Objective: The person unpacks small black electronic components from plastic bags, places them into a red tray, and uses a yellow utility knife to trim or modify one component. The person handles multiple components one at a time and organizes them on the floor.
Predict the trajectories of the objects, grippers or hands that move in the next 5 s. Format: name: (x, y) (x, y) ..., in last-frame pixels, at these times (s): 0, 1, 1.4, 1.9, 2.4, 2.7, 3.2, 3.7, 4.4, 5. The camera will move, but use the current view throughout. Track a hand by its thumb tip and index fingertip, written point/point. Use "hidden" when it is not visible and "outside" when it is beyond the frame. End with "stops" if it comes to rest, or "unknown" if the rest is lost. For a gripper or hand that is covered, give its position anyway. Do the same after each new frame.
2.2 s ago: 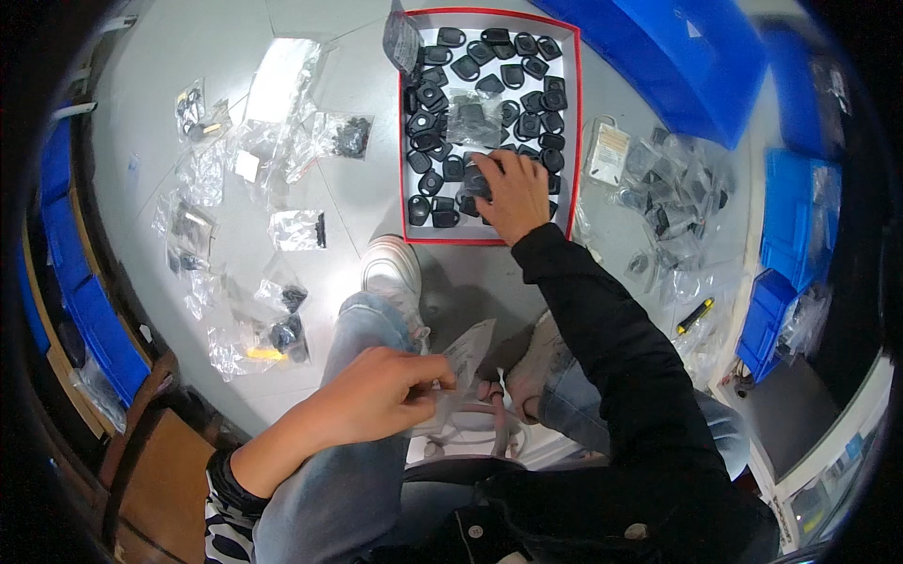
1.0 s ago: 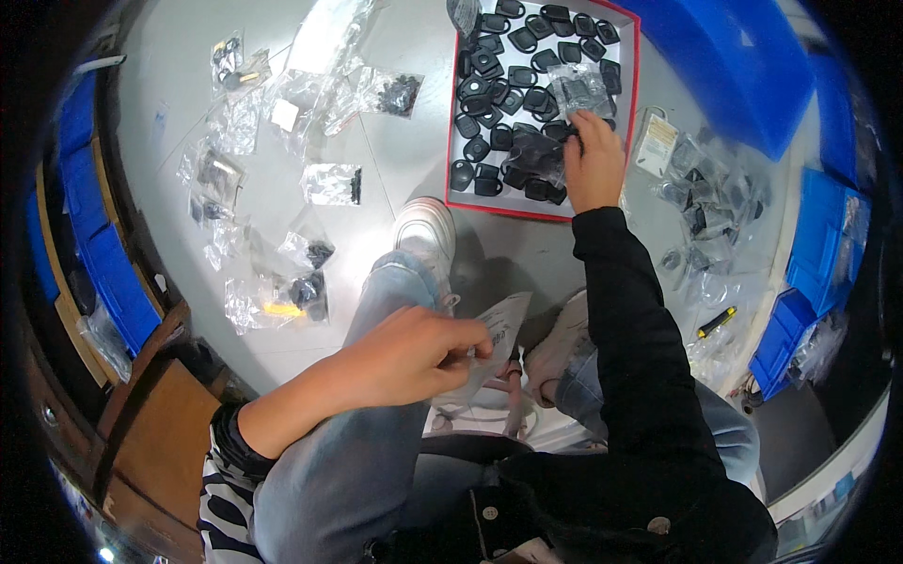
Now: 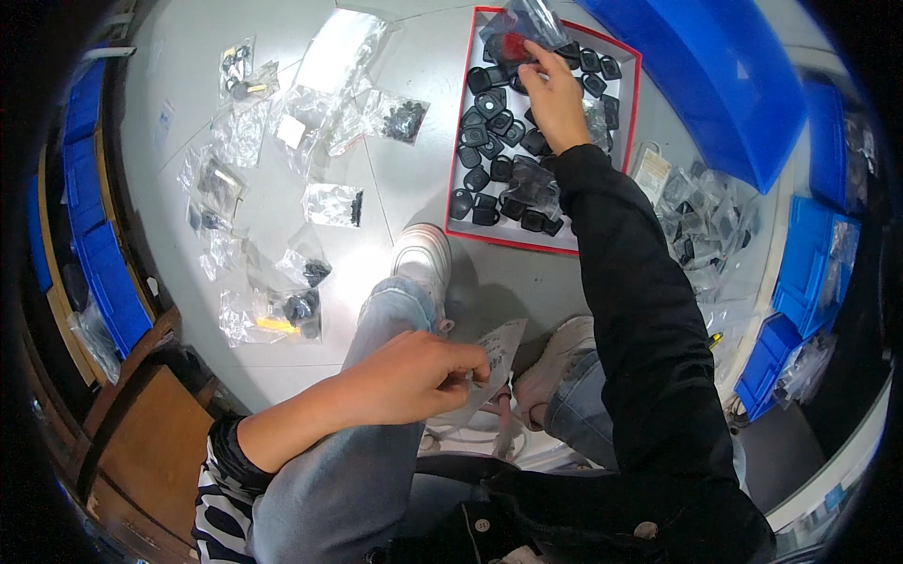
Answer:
clear bag of grey parts: (595, 124) (595, 124) (577, 119) (489, 119) (581, 77) (581, 77) (581, 77) (581, 77) hidden hidden
clear bag of dark parts: (535, 185) (535, 185) (535, 185) (535, 185) (535, 185) (535, 185) (535, 185) (532, 188) (591, 115) (591, 115)
dark bag with white label: (522, 31) (491, 47) (491, 47) (491, 47) (491, 47) (491, 47) hidden hidden hidden hidden
right hand: (520, 71)/(523, 49) (513, 105)/(525, 76) (577, 139)/(611, 118) (510, 139)/(493, 129) (598, 145)/(597, 126) (575, 157)/(593, 136) (615, 99)/(618, 93) (533, 206)/(547, 168) (559, 209)/(575, 182) (538, 184)/(567, 156)

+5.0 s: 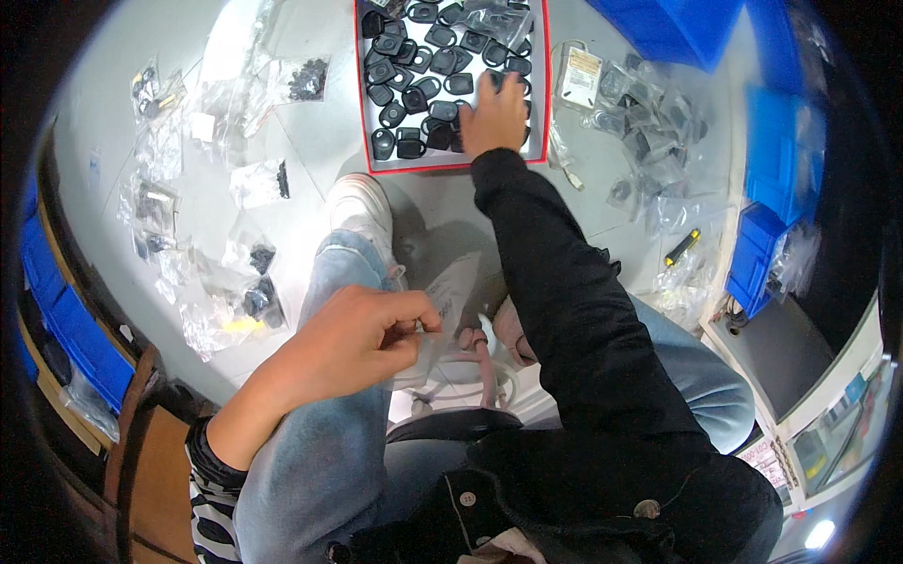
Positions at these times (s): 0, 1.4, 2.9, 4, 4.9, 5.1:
clear plastic bag with printing: (449, 300) (447, 305) (446, 328) (374, 223) (209, 263) (214, 253)
black key shell: hidden hidden (399, 128) (369, 223) (236, 273) (235, 261)
left hand: (411, 344)/(425, 326) (410, 342)/(425, 327) (407, 366)/(420, 349) (325, 253)/(334, 200) (166, 272)/(177, 242) (177, 256)/(189, 235)
right hand: (461, 106)/(485, 71) (404, 147)/(403, 111) (396, 142)/(394, 115) (401, 336)/(433, 300) (451, 250)/(458, 228) (453, 248)/(460, 223)

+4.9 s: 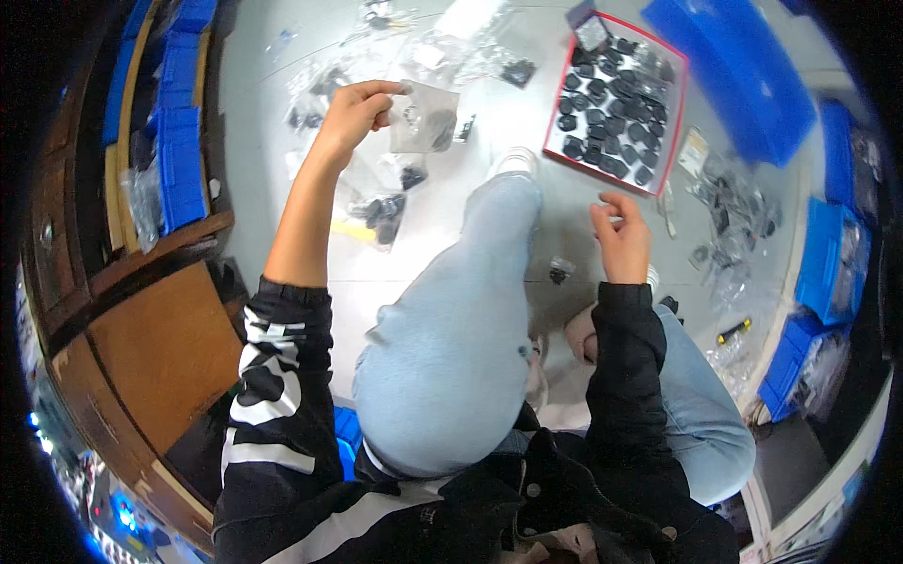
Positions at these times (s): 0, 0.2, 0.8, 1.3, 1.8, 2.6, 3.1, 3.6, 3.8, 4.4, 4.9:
clear plastic bag with printing: (423, 120) (410, 128) (438, 135) (493, 104) stops
black key shell: (443, 137) (426, 142) (478, 126) (511, 117) stops
clear zip bag: hidden hidden hidden hidden hidden hidden (730, 256) (833, 377) (736, 355) (669, 292) (640, 311)
left hand: (383, 103)/(403, 94) (378, 110)/(395, 107) (413, 124)/(430, 116) (467, 75)/(471, 76) (430, 73)/(425, 76) (599, 381)/(621, 356) (577, 362)/(612, 326) (747, 401)/(757, 372) (741, 374)/(723, 370) (681, 303)/(681, 286) (643, 309)/(642, 301)
right hand: (595, 209)/(602, 198) (591, 214)/(599, 203) (594, 234)/(601, 225) (596, 236)/(603, 227) (623, 234)/(631, 226) (733, 324)/(739, 316) (724, 252)/(730, 246) (840, 414)/(843, 384) (737, 340)/(751, 320) (657, 329)/(673, 286) (651, 321)/(645, 308)

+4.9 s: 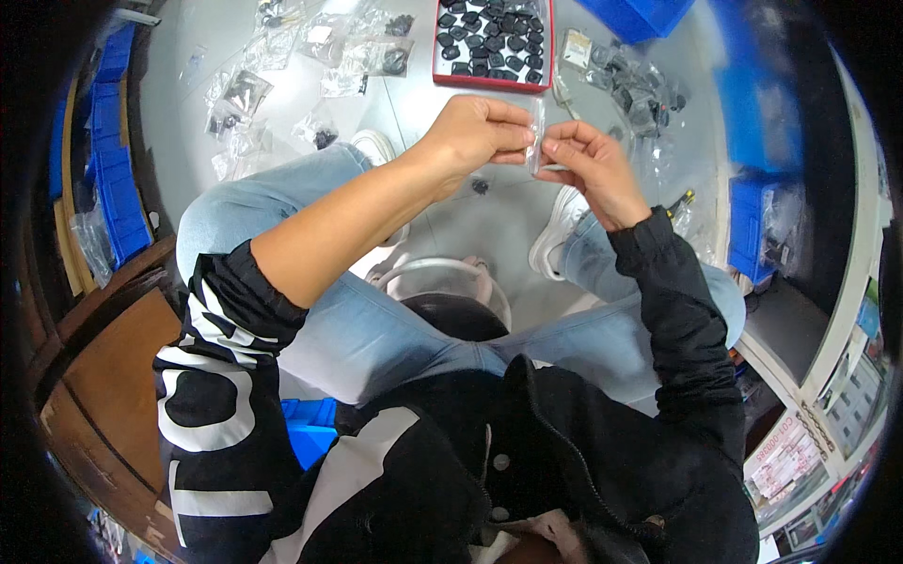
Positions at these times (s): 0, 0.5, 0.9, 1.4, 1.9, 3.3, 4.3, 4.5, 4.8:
clear zip bag: (536, 137) (540, 146) (541, 146) (562, 108) (562, 58) (617, 48) (661, 51) (697, 53) (765, 263)
black key shell with loop: hidden hidden hidden hidden (602, 80) (544, 62) (548, 62) (539, 59) (504, 37)
left hand: (534, 127)/(536, 129) (542, 152)/(528, 155) (542, 142)/(528, 146) (527, 105)/(559, 89) (517, 18)/(549, 32) (532, 17)/(572, 36) (521, 24)/(570, 40) (521, 21)/(573, 38) (495, 7)/(541, 11)
right hand: (550, 142)/(543, 138) (553, 141)/(538, 147) (559, 141)/(550, 147) (581, 123)/(584, 135) (640, 77)/(596, 64) (716, 72)/(686, 51) (718, 86)/(711, 82) (761, 105)/(750, 96) (750, 292)/(749, 287)

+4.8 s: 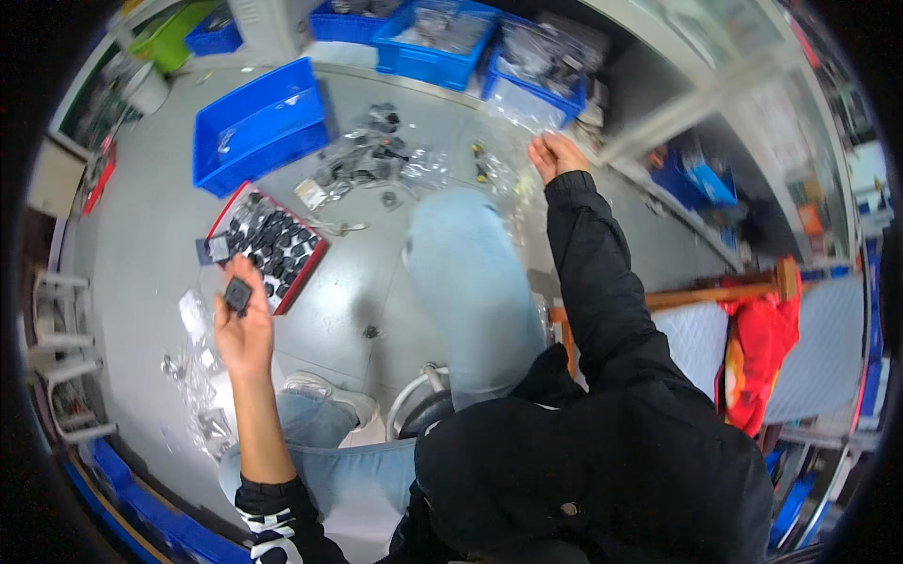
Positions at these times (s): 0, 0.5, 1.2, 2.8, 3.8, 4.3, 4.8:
black key shell with loop: (237, 295) (241, 291) (253, 284) (248, 228) (248, 265) (246, 263) (260, 270)
left hand: (217, 291)/(230, 262) (221, 289)/(235, 259) (227, 285)/(246, 267) (218, 286)/(234, 257) (222, 280)/(232, 255) (234, 276)/(240, 257) (249, 276)/(252, 258)
right hand: (548, 138)/(549, 134) (581, 196)/(585, 192) (253, 281)/(243, 270) (249, 219)/(247, 230) (252, 247)/(245, 260) (248, 248)/(246, 269) (251, 256)/(252, 272)

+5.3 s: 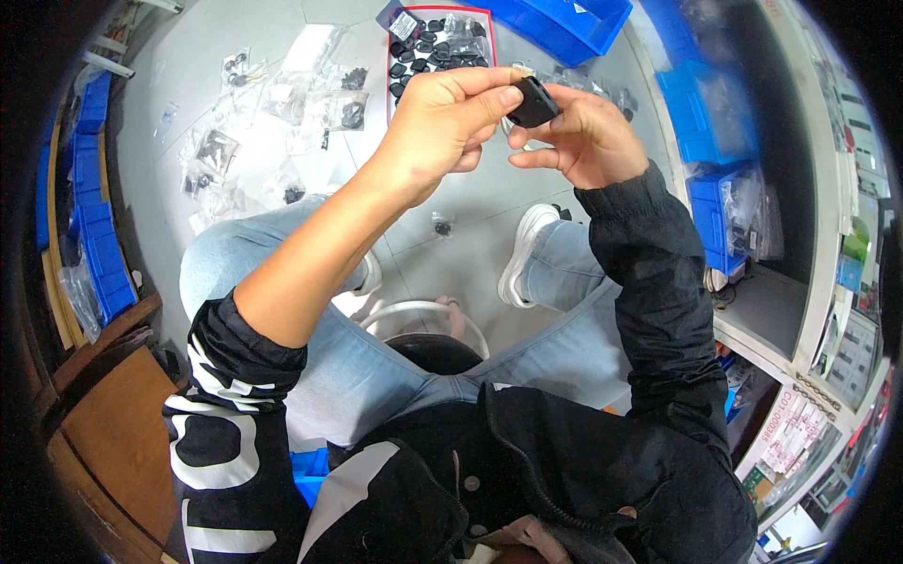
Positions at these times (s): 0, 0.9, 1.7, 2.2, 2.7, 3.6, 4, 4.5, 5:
black key shell with loop: (531, 103) (537, 87) (517, 95) (517, 97) (507, 96) (511, 100) (513, 96) (515, 102) (515, 90)
left hand: (520, 93)/(530, 85) (509, 88)/(523, 99) (517, 89)/(521, 85) (521, 91)/(522, 90) (519, 97)/(515, 92) (515, 88)/(516, 101) (501, 75)/(497, 102) (506, 83)/(495, 107) (499, 69)/(494, 97)
right hand: (551, 109)/(508, 95) (546, 116)/(536, 54) (552, 112)/(526, 105) (551, 112)/(535, 102) (544, 124)/(546, 109) (558, 117)/(557, 106) (549, 121)/(549, 98) (546, 110)/(539, 99) (542, 101)/(527, 100)

